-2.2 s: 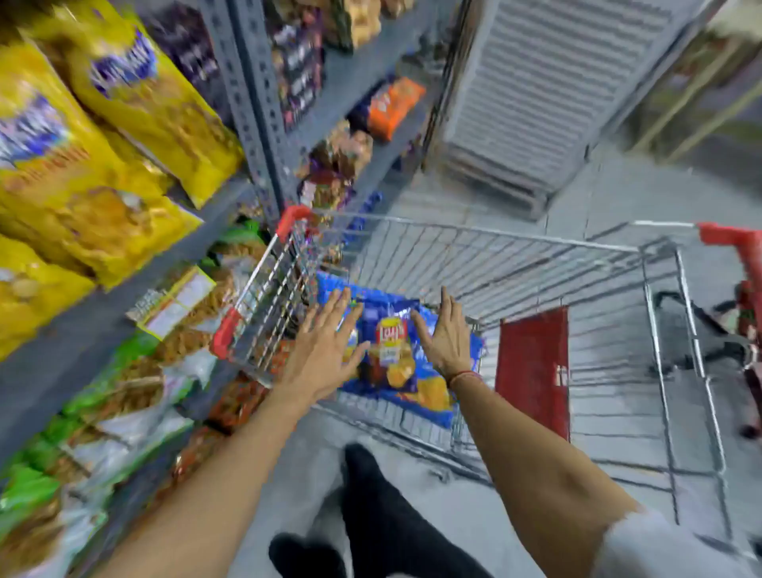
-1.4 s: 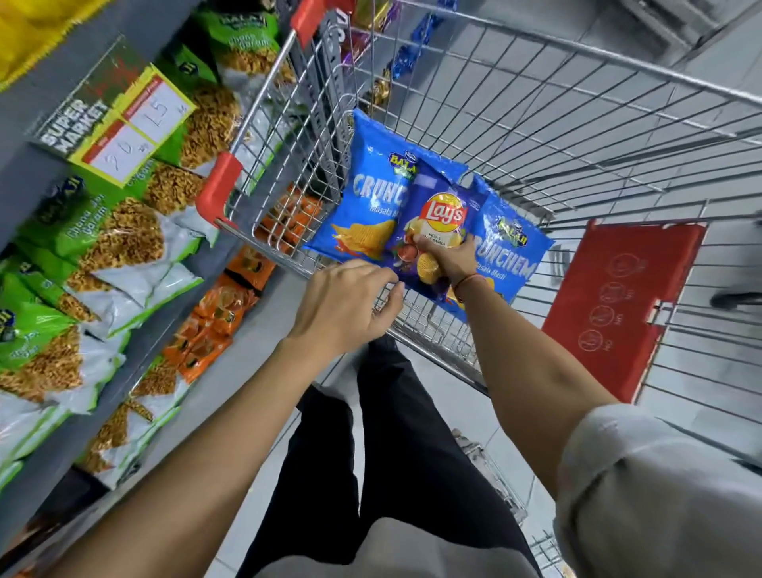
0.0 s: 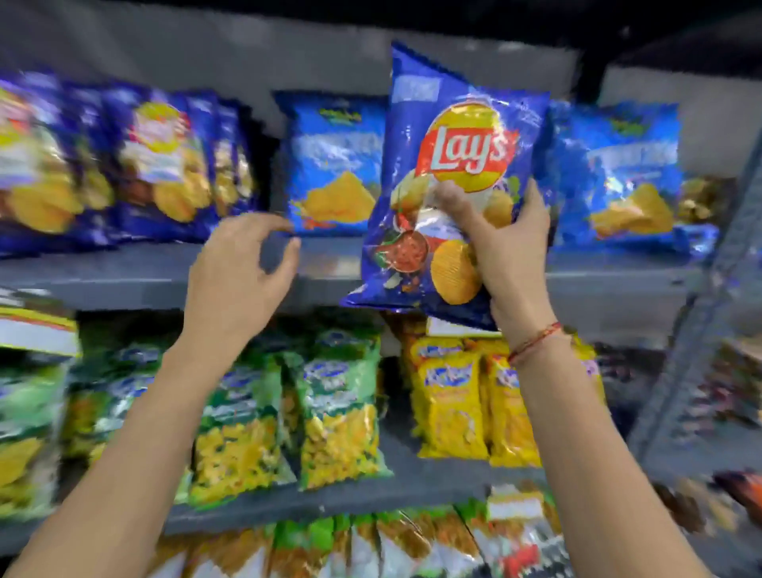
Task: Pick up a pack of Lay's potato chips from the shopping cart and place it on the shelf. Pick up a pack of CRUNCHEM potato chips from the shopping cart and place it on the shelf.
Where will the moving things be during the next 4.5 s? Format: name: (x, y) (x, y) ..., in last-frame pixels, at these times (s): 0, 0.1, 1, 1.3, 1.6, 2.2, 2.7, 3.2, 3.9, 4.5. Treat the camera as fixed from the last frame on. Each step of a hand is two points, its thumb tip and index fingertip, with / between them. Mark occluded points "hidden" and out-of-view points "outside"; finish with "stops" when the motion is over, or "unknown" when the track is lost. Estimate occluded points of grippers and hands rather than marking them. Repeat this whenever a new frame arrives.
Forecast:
dark blue Lay's chips pack: (450, 197) (381, 166) (181, 179) (189, 182) (189, 182) hidden hidden hidden hidden hidden
left hand: (296, 243)/(290, 228) (240, 251)/(225, 234) (162, 275)/(162, 268) (169, 273)/(167, 268) (357, 327)/(356, 314) outside/(605, 572) outside outside outside outside/(723, 286)
right hand: (441, 190)/(481, 167) (372, 161)/(410, 144) (179, 155)/(228, 166) (232, 162)/(270, 164) (436, 252)/(439, 254) outside outside outside outside outside

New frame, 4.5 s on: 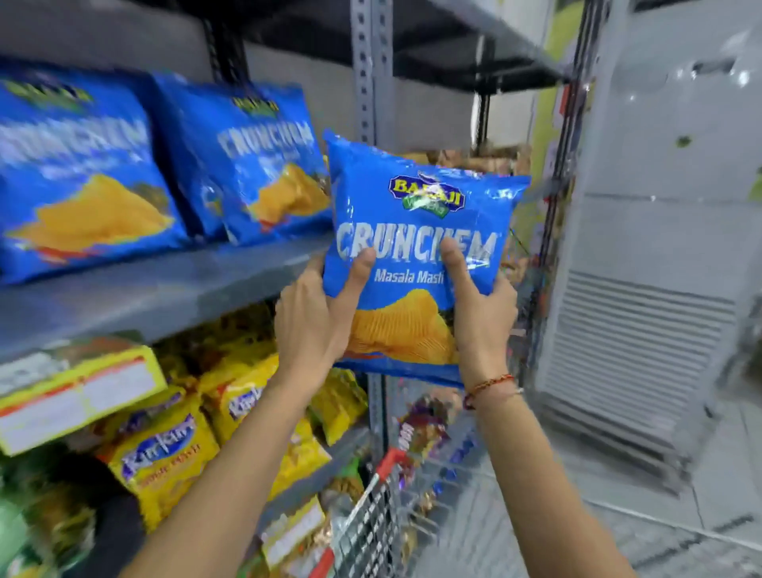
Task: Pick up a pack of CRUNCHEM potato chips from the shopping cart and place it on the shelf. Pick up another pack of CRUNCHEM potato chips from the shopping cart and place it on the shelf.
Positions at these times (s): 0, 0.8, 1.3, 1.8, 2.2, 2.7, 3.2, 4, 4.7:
blue Balaji CRUNCHEM chips pack: (417, 265) (110, 182) (116, 182) (114, 189) stops
blue Balaji CRUNCHEM chips pack: outside outside outside outside outside outside outside (472, 502) (304, 229)
left hand: (367, 254)/(347, 260) (42, 153)/(0, 169) (65, 189)/outside (368, 410)/(365, 399) outside outside outside (442, 480)/(433, 487) (225, 200)/(226, 203)
right hand: (441, 246)/(444, 258) (125, 119)/(167, 155) (170, 145)/(219, 155) (398, 378)/(401, 384) outside outside outside (495, 484)/(495, 497) (358, 186)/(364, 238)

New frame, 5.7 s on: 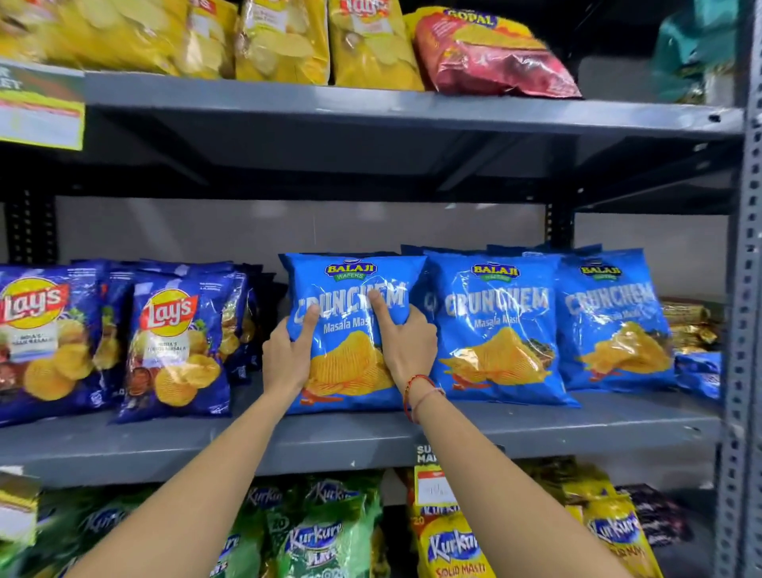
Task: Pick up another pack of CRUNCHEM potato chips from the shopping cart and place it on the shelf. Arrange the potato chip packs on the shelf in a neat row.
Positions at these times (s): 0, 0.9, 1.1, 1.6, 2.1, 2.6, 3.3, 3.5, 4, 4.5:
dark blue Lay's chips pack: (176, 346) (176, 346) (175, 344) (180, 335) (161, 336) (157, 344) stops
left hand: (316, 303)/(319, 326) (222, 385)/(202, 364) (173, 424)/(133, 401) (164, 439)/(129, 429) (159, 443)/(131, 431) (181, 416)/(156, 399) (327, 302)/(315, 324) (334, 316)/(324, 327) (322, 324)/(311, 317) (331, 311)/(291, 282)
right hand: (372, 287)/(387, 318) (266, 312)/(300, 295) (185, 358)/(235, 330) (165, 400)/(208, 366) (139, 394)/(189, 380) (202, 356)/(231, 344) (367, 300)/(389, 325) (359, 300)/(378, 313) (355, 307)/(365, 308) (376, 298)/(413, 282)

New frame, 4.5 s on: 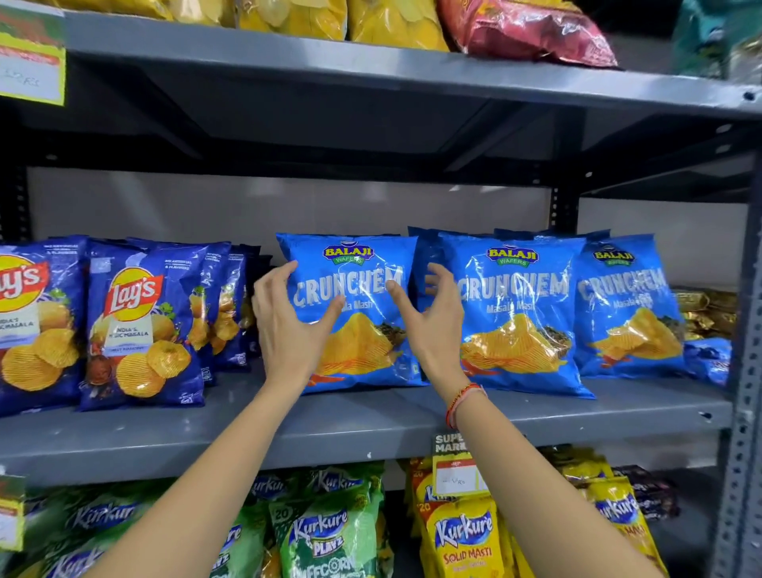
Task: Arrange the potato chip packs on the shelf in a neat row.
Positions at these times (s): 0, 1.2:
blue Balaji CRUNCHEM chips pack: (514, 313) (500, 306)
left hand: (342, 294)/(299, 264) (502, 308)/(447, 284)
right hand: (389, 281)/(426, 265) (537, 276)/(535, 285)

